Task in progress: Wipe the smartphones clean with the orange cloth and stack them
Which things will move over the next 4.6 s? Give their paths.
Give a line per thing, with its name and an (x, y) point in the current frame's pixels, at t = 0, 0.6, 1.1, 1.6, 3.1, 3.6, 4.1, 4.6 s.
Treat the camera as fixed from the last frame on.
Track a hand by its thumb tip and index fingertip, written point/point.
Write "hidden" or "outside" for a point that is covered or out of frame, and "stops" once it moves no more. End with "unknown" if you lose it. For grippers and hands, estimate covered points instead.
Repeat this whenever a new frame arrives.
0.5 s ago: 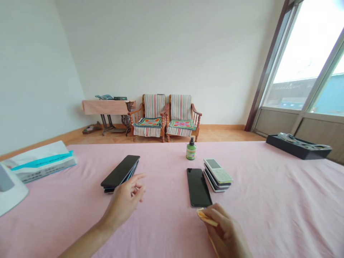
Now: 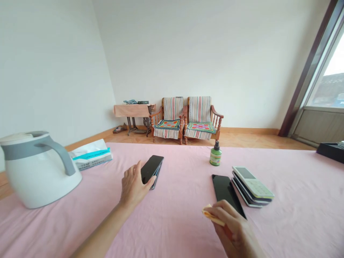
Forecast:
orange cloth: (212, 216) (208, 219) (212, 211) (215, 209) (202, 231) (197, 226) (195, 222) (194, 210)
dark blue Oppo smartphone: (151, 168) (152, 167) (151, 167) (158, 172) (193, 214) stops
left hand: (151, 175)/(141, 161) (151, 174)/(140, 163) (151, 174)/(138, 161) (155, 179)/(149, 165) (184, 250)/(184, 214) (187, 256)/(187, 211) (188, 257)/(188, 221) outside/(188, 228)
right hand: (214, 221)/(204, 217) (213, 225)/(200, 220) (216, 216)/(209, 219) (217, 214)/(208, 213) (212, 236)/(196, 237) (210, 234)/(192, 234) (206, 228)/(190, 228) (205, 218)/(188, 213)

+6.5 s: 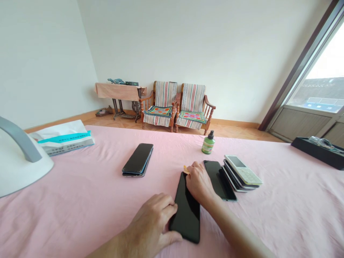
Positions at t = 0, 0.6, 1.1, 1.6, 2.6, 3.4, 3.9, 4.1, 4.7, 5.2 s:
orange cloth: (187, 170) (192, 193) (189, 190) (184, 181) (189, 196) (188, 235) (192, 232) (195, 231) (199, 230) (198, 216)
dark blue Oppo smartphone: (187, 205) (192, 206) (193, 207) (193, 208) (187, 199) (187, 200) (187, 199) (187, 199) (183, 199) (183, 199)
left hand: (179, 244)/(181, 215) (184, 255)/(187, 226) (185, 253)/(187, 222) (188, 254)/(188, 222) (181, 236)/(178, 185) (181, 239)/(180, 189) (181, 237)/(182, 190) (180, 239)/(181, 189) (185, 243)/(180, 191) (183, 239)/(179, 192)
right hand: (191, 174)/(186, 176) (200, 199)/(186, 198) (195, 193)/(184, 194) (188, 181)/(181, 185) (190, 196)/(180, 196) (188, 233)/(176, 239) (192, 232)/(182, 241) (197, 230)/(186, 238) (202, 231)/(189, 235) (201, 217)/(188, 217)

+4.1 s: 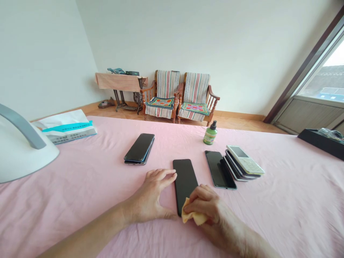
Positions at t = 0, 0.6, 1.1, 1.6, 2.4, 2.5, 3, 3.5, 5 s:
orange cloth: (193, 214) (197, 214) (197, 201) (193, 192) (188, 169) (186, 165) (186, 167) (180, 168) (199, 183)
dark blue Oppo smartphone: (187, 186) (182, 186) (183, 186) (182, 186) (182, 187) (183, 187) (183, 187) (182, 188) (179, 179)
left hand: (179, 221)/(181, 177) (183, 225)/(179, 179) (181, 221)/(179, 179) (180, 219)/(180, 179) (176, 218)/(179, 172) (175, 218)/(177, 169) (177, 220)/(175, 163) (178, 220)/(171, 159) (182, 204)/(182, 179)
right hand: (195, 214)/(184, 220) (200, 215)/(188, 218) (199, 203)/(187, 202) (198, 194)/(189, 196) (189, 171)/(182, 174) (188, 165)/(181, 168) (186, 168)/(180, 170) (181, 167)/(175, 170) (190, 169)/(192, 185)

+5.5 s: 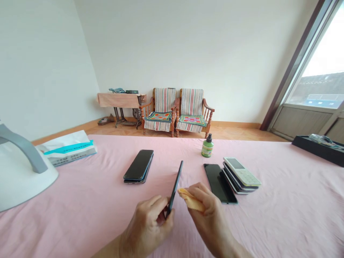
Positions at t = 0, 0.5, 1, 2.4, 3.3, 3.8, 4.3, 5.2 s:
orange cloth: (191, 200) (184, 197) (179, 200) (188, 194) (200, 174) (200, 175) (196, 177) (194, 182)
left hand: (168, 208)/(169, 218) (170, 207)/(168, 221) (168, 206)/(172, 203) (164, 207)/(173, 201) (161, 207)/(168, 198) (165, 197)/(169, 186) (166, 199)/(170, 187) (167, 202)/(173, 190)
right hand: (186, 198)/(181, 202) (185, 197)/(174, 189) (179, 205)/(168, 199) (189, 197)/(177, 188) (199, 172)/(196, 180) (199, 176)/(195, 174) (196, 180)/(191, 178) (192, 184)/(188, 181)

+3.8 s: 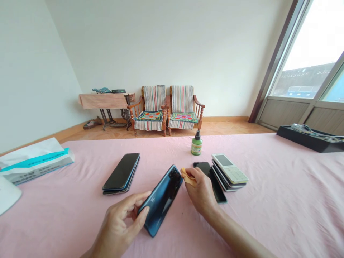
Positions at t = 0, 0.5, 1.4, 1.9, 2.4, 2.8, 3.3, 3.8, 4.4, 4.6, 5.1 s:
orange cloth: (188, 178) (184, 180) (181, 186) (190, 183) (189, 182) (189, 191) (192, 195) (182, 195) (175, 188) (175, 188) (198, 183)
dark blue Oppo smartphone: (161, 200) (161, 200) (162, 202) (159, 201) (160, 201) (160, 202) (159, 204) (160, 198) (163, 202) (163, 201) (164, 193)
left hand: (147, 209)/(152, 196) (148, 211)/(153, 197) (150, 215)/(156, 200) (142, 210)/(154, 198) (142, 211)/(154, 199) (143, 211)/(153, 199) (147, 200)/(152, 193) (145, 197)/(149, 194) (151, 205)/(157, 211) (155, 222)/(160, 206) (150, 212)/(157, 200)
right hand: (187, 179)/(182, 177) (184, 183)/(179, 182) (180, 189)/(174, 186) (186, 173)/(184, 172) (188, 177)/(185, 183) (187, 184)/(186, 190) (185, 185)/(185, 191) (186, 196)/(172, 191) (181, 194)/(179, 204) (181, 196)/(177, 204) (195, 171)/(192, 172)

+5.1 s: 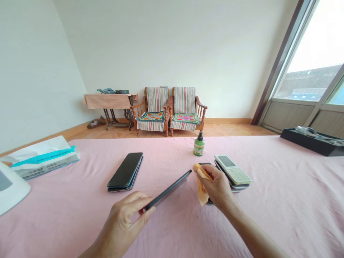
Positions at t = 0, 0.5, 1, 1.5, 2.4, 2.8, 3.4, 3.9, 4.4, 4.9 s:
orange cloth: (201, 182) (193, 180) (184, 183) (180, 185) (175, 189) (176, 220) (186, 222) (187, 181) (186, 180) (182, 186)
dark blue Oppo smartphone: (168, 191) (170, 195) (167, 195) (168, 192) (167, 195) (178, 196) (182, 192) (180, 191) (180, 191) (177, 191)
left hand: (153, 209)/(161, 198) (158, 214)/(165, 204) (155, 214)/(159, 199) (154, 209)/(159, 200) (157, 209)/(159, 205) (168, 219)/(170, 226) (178, 226)/(179, 227) (175, 219)/(178, 227) (173, 218)/(176, 228) (172, 216)/(175, 225)
right hand: (198, 171)/(195, 172) (192, 180)/(184, 175) (186, 182)/(177, 178) (182, 187)/(170, 181) (177, 193)/(166, 185) (181, 223)/(165, 215) (188, 232)/(175, 224) (188, 184)/(177, 181) (188, 184)/(177, 179) (185, 188)/(175, 184)

